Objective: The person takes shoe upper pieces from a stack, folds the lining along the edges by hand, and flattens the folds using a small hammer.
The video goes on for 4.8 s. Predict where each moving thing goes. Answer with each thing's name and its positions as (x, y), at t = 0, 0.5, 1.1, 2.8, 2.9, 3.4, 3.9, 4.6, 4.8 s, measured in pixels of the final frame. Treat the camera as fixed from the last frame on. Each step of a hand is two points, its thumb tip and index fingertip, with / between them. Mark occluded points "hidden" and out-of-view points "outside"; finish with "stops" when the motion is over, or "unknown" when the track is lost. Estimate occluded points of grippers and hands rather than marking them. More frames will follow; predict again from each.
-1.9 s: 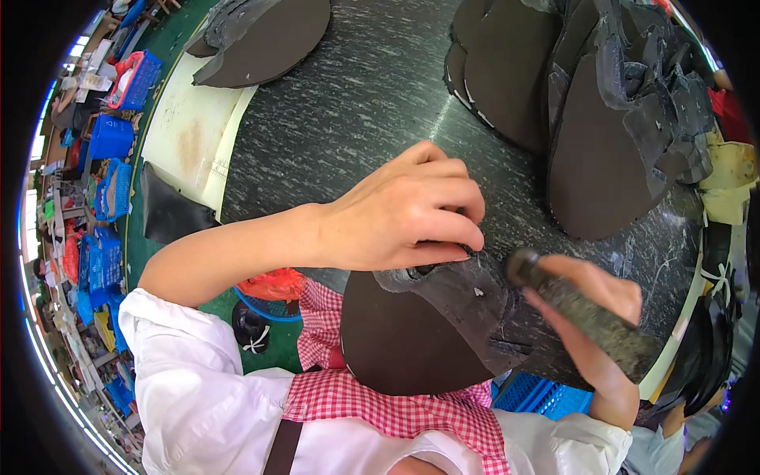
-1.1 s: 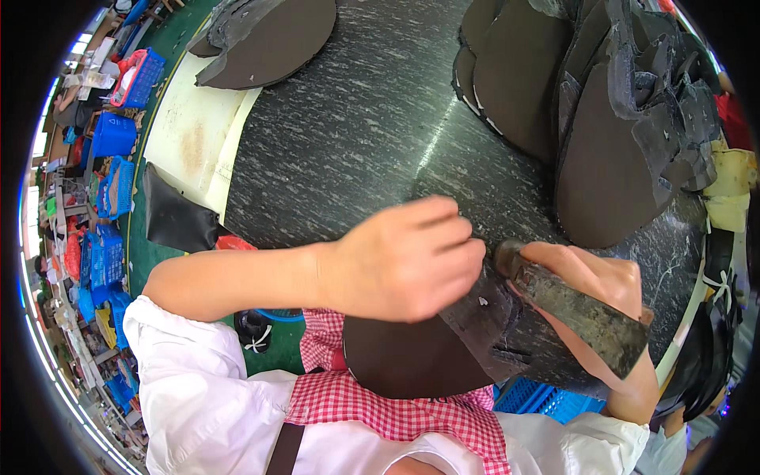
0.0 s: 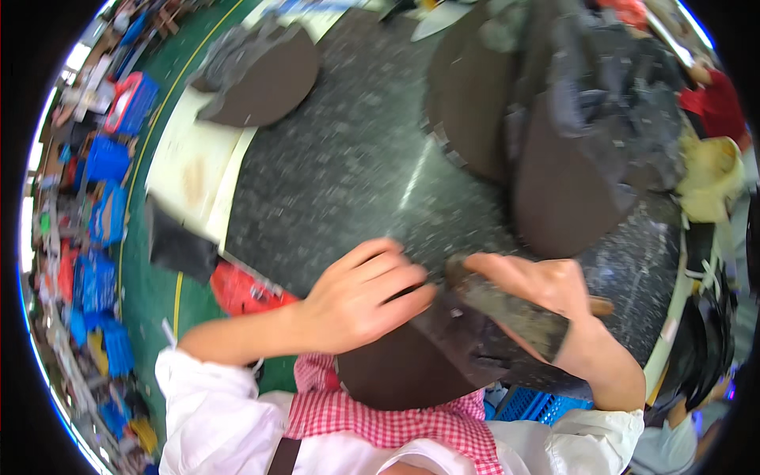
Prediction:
small metal hammer with wooden handle: (508, 309) (636, 212) (610, 121) (532, 280) (551, 281) (549, 365) (513, 344) (512, 381) (495, 391)
dark brown shoe upper piece: (422, 350) (273, 106) (277, 84) stops
dark brown shoe upper piece: (568, 184) (568, 184) (564, 243) (446, 406) (444, 377) (444, 353) (444, 347) (426, 352) (411, 351)
left hand: (409, 311)/(429, 289) (226, 113)/(235, 95) (551, 204)/(592, 151) (400, 395)/(465, 392) (397, 358)/(462, 327) (400, 358)/(447, 316) (430, 308)/(442, 274) (433, 305)/(467, 280) (448, 306)/(471, 288)
right hand: (494, 297)/(480, 271) (622, 189)/(631, 180) (600, 109)/(600, 110) (460, 341)/(461, 290) (484, 299)/(487, 265) (481, 369)/(492, 333) (523, 336)/(527, 305) (499, 371)/(488, 332) (485, 374)/(476, 335)

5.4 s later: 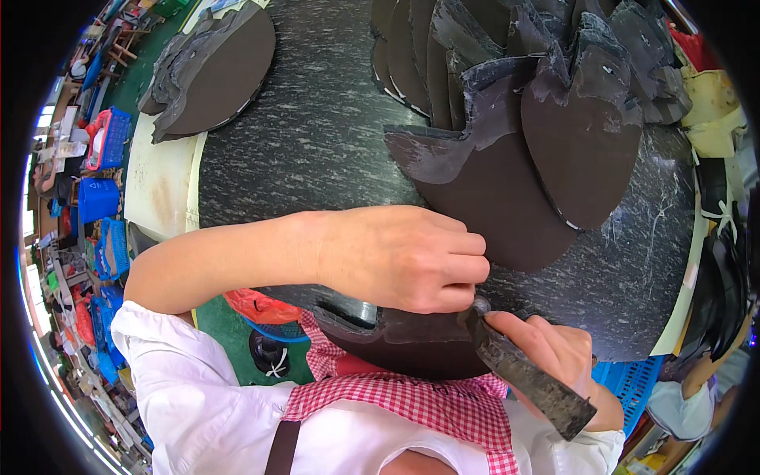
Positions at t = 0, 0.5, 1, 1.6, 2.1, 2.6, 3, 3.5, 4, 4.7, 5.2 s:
small metal hammer with wooden handle: (527, 372) (557, 354) (543, 351) (537, 337) (529, 318) (523, 313) (559, 310) (564, 286) (544, 287) (529, 297) (625, 285)
dark brown shoe upper piece: (410, 332) (419, 332) (414, 332) (430, 335) (433, 335) (426, 333) (412, 329) (427, 337) (430, 332) (433, 333) (325, 192)
left hand: (432, 294)/(453, 282) (429, 296)/(451, 286) (427, 300)/(455, 281) (417, 313)/(443, 291) (403, 307)/(420, 285) (394, 297)/(409, 281) (427, 271)/(438, 254) (417, 295)/(429, 278) (414, 280)/(425, 250) (402, 310)/(414, 288) (209, 208)/(204, 197)
right hand: (503, 357)/(492, 312) (520, 347)/(528, 290) (510, 337)/(505, 289) (508, 323)/(492, 275) (497, 310)/(474, 262) (477, 318)/(462, 284) (512, 309)/(508, 273) (500, 281)/(496, 241) (491, 292)/(483, 258) (495, 291)/(466, 245) (595, 256)/(619, 238)

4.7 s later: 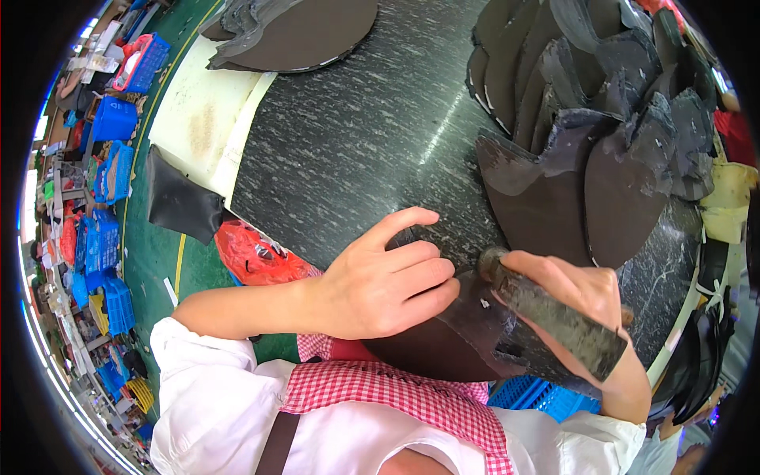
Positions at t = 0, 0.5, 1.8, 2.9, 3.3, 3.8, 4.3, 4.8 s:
small metal hammer with wooden handle: (553, 312) (627, 324) (627, 200) (573, 338) (567, 326) (560, 332) (560, 325) (547, 326)
dark brown shoe upper piece: (449, 330) (371, 166) (290, 26) stops
dark brown shoe upper piece: (626, 190) (626, 190) (472, 389) (435, 329) stops
left hand: (427, 301)/(446, 282) (252, 148)/(250, 135) (459, 352)/(495, 326) (456, 263)/(476, 258) (461, 264)/(472, 260) (432, 282)/(452, 265) (442, 276)/(470, 265) (444, 270)/(464, 253)
right hand: (523, 301)/(513, 253) (608, 293)/(632, 282) (629, 181)/(639, 163) (522, 322)/(537, 288) (519, 313)/(526, 281) (513, 319)/(526, 281) (521, 313)/(529, 262) (520, 300)/(519, 254)

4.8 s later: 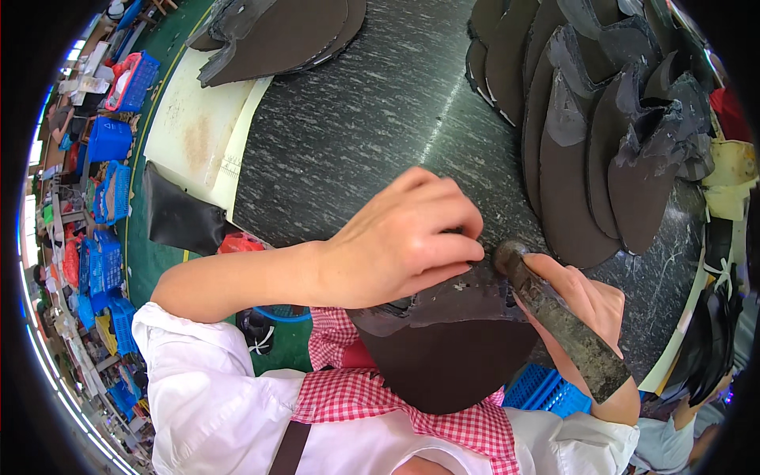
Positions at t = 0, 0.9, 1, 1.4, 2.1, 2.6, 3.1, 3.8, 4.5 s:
small metal hammer with wooden handle: (563, 321) (546, 308) (552, 297) (627, 283) (586, 273) (571, 269) (575, 271) (510, 285) (586, 192)
dark brown shoe upper piece: (445, 332) (447, 340) (446, 339) (452, 321) (461, 320) (465, 321) (464, 321) (460, 322) (292, 13)
dark brown shoe upper piece: (645, 184) (645, 184) (645, 184) (645, 184) (645, 184) (645, 184) (645, 184) (645, 184) (671, 174)
left hand: (456, 272)/(476, 253) (425, 281)/(439, 263) (418, 280)/(435, 253) (456, 267)/(481, 248) (453, 267)/(471, 249) (452, 276)/(467, 256) (463, 252)/(473, 236) (439, 277)/(447, 259) (617, 83)/(622, 66)
right hand: (534, 296)/(530, 250) (504, 294)/(494, 247) (509, 295)/(503, 247) (566, 259)/(577, 218) (537, 269)/(534, 232) (529, 265)/(526, 228) (522, 265)/(519, 230) (498, 273)/(504, 242) (579, 202)/(608, 182)

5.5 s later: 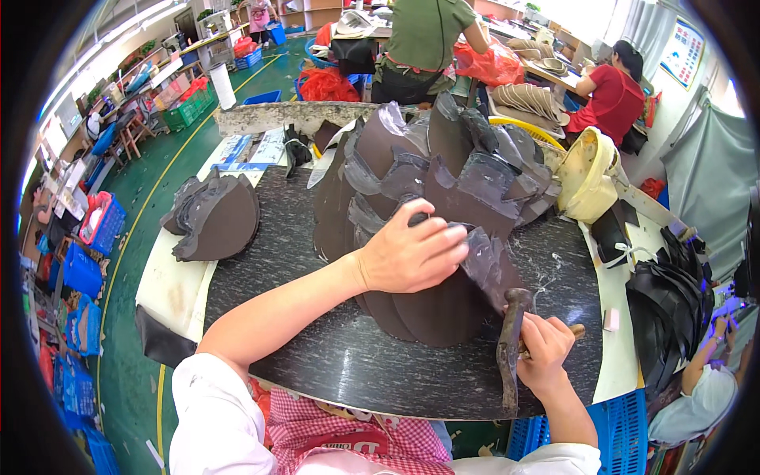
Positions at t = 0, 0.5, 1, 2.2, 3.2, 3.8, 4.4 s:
small metal hammer with wooden handle: (509, 347) (529, 348) (543, 352) (542, 423) (389, 404) (423, 396) (421, 373)
dark brown shoe upper piece: (481, 264) (480, 268) (479, 280) (520, 335) (324, 409) (332, 405) (336, 402)
left hand: (450, 269)/(463, 247) (428, 273)/(424, 262) (420, 289)/(416, 277) (415, 305)/(428, 286) (338, 365)/(362, 333) (349, 364)/(360, 353) (338, 375)/(350, 361)
right hand: (510, 336)/(513, 317) (529, 333)/(527, 313) (538, 337)/(535, 322) (538, 392)/(548, 393) (379, 399)/(355, 372) (402, 402)/(388, 367) (391, 380)/(389, 354)

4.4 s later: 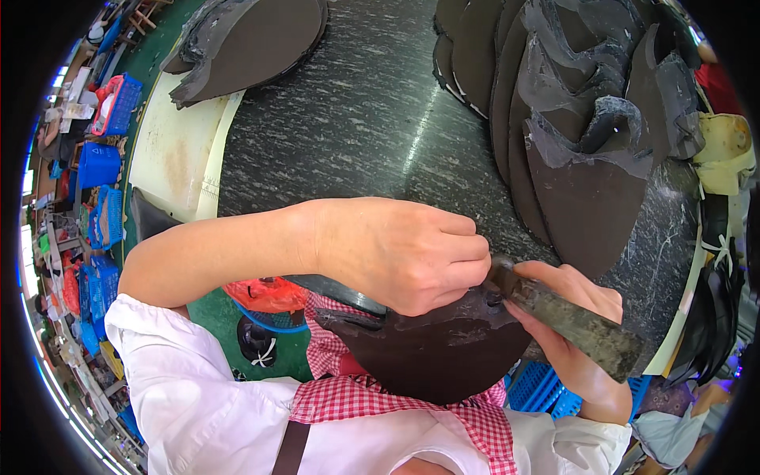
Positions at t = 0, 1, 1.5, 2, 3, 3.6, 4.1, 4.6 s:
small metal hammer with wooden handle: (566, 318) (562, 300) (556, 292) (537, 298) (581, 270) (559, 273) (559, 268) (537, 281)
dark brown shoe upper piece: (433, 332) (434, 337) (440, 337) (436, 339) (444, 325) (449, 329) stops
left hand: (435, 281)/(461, 265) (433, 277)/(453, 262) (421, 281)/(436, 261) (401, 292)/(419, 270) (437, 270)/(460, 252) (429, 283)/(445, 257) (437, 276)/(441, 239) (422, 282)/(433, 254)
right hand: (516, 311)/(529, 276) (509, 296)/(516, 249) (505, 281)/(505, 241) (487, 297)/(478, 249) (530, 258)/(529, 220) (515, 264)/(508, 223) (505, 267)/(498, 234) (500, 273)/(488, 243)

